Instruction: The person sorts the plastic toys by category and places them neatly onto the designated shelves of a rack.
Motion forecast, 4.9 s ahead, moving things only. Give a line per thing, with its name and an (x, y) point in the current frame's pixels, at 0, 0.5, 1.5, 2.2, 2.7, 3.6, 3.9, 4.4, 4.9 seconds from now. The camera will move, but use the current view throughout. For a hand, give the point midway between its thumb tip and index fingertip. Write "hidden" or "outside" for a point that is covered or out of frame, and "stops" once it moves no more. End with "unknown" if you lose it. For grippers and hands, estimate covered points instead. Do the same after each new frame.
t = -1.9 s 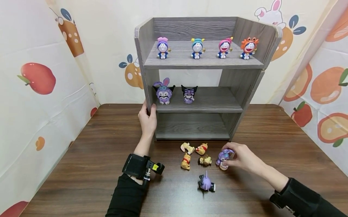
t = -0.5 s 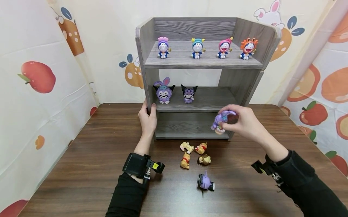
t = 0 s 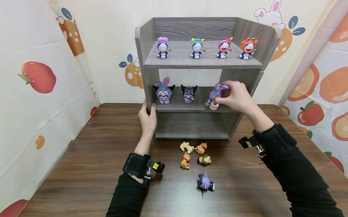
right hand: (217, 93) (213, 87) (214, 84) (216, 120) (203, 165) (201, 185) (204, 189) (203, 182) (208, 187)

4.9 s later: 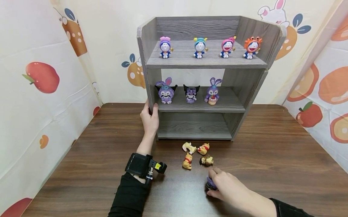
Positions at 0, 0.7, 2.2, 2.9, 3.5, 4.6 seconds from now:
purple and black Kuromi figurine: (210, 184) (215, 182) (237, 98) (232, 96) (231, 97) (235, 97)
right hand: (210, 189) (214, 185) (238, 99) (234, 96) (235, 96) (232, 110)

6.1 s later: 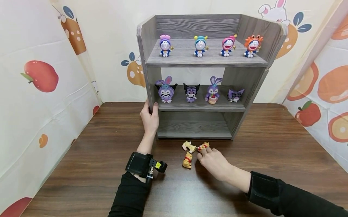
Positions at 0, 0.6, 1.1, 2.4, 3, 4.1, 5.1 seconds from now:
small brown and yellow figurine: hidden (210, 158) (216, 160) (216, 160) (219, 136) (222, 128) (223, 127)
right hand: (205, 159) (209, 161) (216, 161) (215, 163) (218, 139) (224, 122) (223, 129)

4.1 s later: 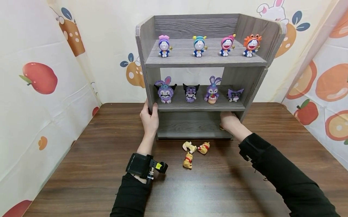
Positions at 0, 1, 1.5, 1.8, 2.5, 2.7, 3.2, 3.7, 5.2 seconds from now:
Winnie the Pooh figurine in red shirt: (204, 148) (204, 148) (204, 148) (204, 148) (204, 149) (204, 149) (207, 146) (208, 151) (207, 133)
right hand: (224, 122) (223, 128) (209, 143) (206, 145) (205, 145) (205, 145) (206, 143) (206, 150) (208, 131)

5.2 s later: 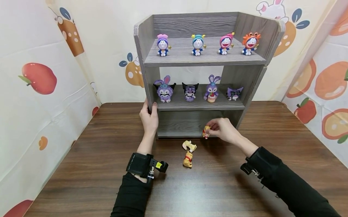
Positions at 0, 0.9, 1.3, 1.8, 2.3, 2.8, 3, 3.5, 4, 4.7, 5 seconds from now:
Winnie the Pooh figurine in red shirt: (207, 132) (207, 124) stops
pale yellow animal figurine: (189, 146) (189, 146) (189, 146) (189, 146) (189, 146) (189, 146) (188, 146) (189, 146) (194, 143) (196, 148) (197, 148)
right hand: (207, 130) (209, 121) (208, 122) (211, 121) (201, 134) (189, 142) (187, 143) (187, 143) (192, 142) (197, 147) (197, 148)

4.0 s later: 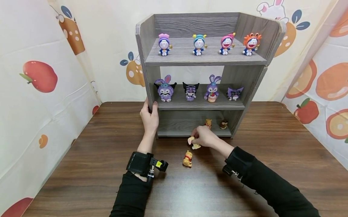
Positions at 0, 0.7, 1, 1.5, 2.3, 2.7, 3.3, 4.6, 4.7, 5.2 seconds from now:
pale yellow animal figurine: (194, 142) (196, 147) (197, 147) (196, 147) (199, 147) (199, 147) (198, 146) (189, 125) stops
right hand: (192, 141) (196, 147) (196, 147) (197, 147) (198, 145) (197, 148) (197, 146) (188, 124) stops

